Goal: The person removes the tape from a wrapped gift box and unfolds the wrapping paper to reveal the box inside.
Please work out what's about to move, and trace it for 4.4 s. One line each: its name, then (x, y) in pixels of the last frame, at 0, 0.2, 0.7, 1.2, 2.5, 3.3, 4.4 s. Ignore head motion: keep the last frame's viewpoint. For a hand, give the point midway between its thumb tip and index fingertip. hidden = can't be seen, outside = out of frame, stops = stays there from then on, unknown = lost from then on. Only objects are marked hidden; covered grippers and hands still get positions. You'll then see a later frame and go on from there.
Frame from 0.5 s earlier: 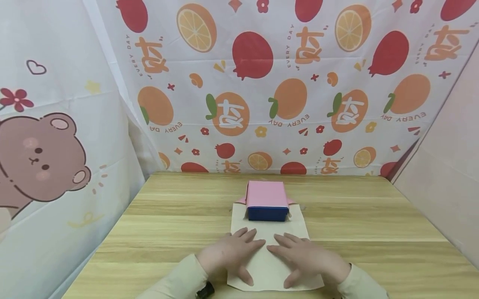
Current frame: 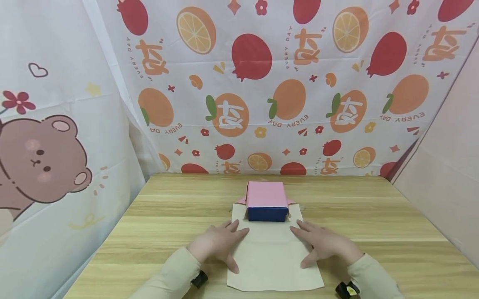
left hand: (231, 251) (229, 249) (230, 247) (234, 231) (229, 194) (229, 173) (230, 189)
right hand: (282, 248) (285, 246) (284, 244) (277, 230) (272, 202) (275, 181) (273, 191)

